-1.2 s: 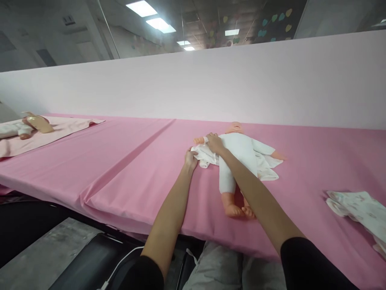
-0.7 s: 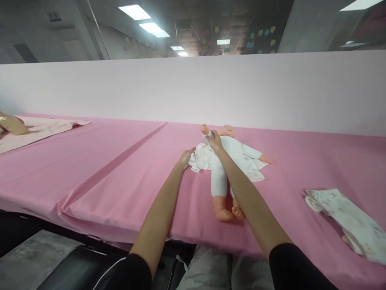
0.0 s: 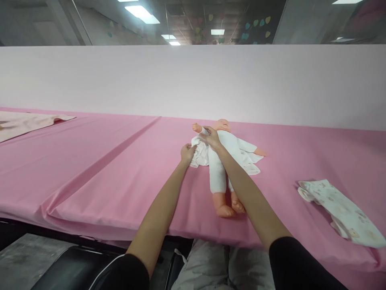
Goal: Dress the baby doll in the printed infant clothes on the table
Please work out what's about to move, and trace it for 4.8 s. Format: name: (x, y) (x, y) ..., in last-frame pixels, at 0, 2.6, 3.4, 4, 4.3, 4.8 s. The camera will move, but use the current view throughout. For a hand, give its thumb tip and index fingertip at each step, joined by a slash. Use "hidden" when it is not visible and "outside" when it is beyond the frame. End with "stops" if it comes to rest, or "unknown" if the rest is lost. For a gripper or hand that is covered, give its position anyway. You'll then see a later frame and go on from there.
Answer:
printed long-sleeved baby top: (201, 153) (201, 150) (205, 146) (209, 142) (213, 142) (211, 147)
left hand: (196, 146)/(194, 147) (201, 130)/(205, 129) unknown
right hand: (200, 134)/(201, 128) (230, 152)/(230, 152) (228, 155)/(231, 150) (226, 155)/(227, 151) (227, 154)/(228, 150) (235, 158)/(231, 158)

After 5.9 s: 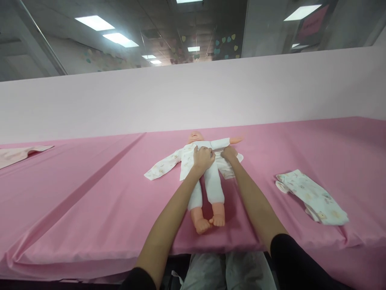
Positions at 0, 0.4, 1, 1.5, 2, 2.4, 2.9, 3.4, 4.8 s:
left hand: (212, 152)/(212, 155) (213, 151)/(212, 155) (215, 153)/(213, 153) (219, 144)/(223, 133) (217, 150)/(218, 143) (216, 149)/(216, 144) (218, 147)/(215, 143) unknown
right hand: (222, 154)/(222, 151) (220, 151)/(219, 150) (228, 143)/(229, 141) (230, 144)/(230, 141) (229, 137)/(226, 134) (228, 137)/(225, 135) (219, 142)/(215, 139) (213, 148)/(205, 142) (198, 140)/(200, 140)

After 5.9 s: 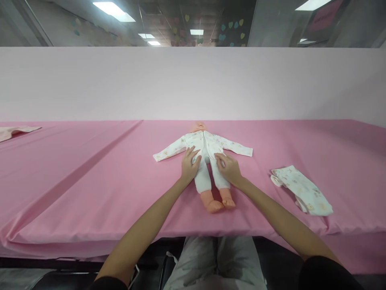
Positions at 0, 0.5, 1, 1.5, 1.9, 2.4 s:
printed baby pants: (302, 190) (302, 190) (287, 181) (216, 129) (210, 143) (208, 159)
left hand: (201, 156)/(201, 151) (207, 161)/(210, 164) (207, 161)/(210, 166) (203, 95)/(209, 102) (200, 120)/(201, 113) (211, 122)/(213, 114)
right hand: (218, 160)/(212, 156) (229, 160)/(228, 151) (272, 169)/(269, 167) (216, 118)/(216, 95) (223, 136)/(222, 127) (216, 123)/(215, 116)

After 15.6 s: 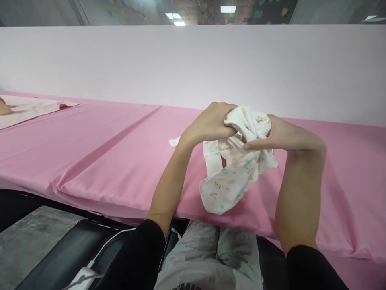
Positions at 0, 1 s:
printed baby pants: (240, 157) (283, 166)
left hand: (235, 129)/(234, 128) (245, 151)/(239, 149)
right hand: (246, 144)/(239, 131) (269, 134)/(257, 112)

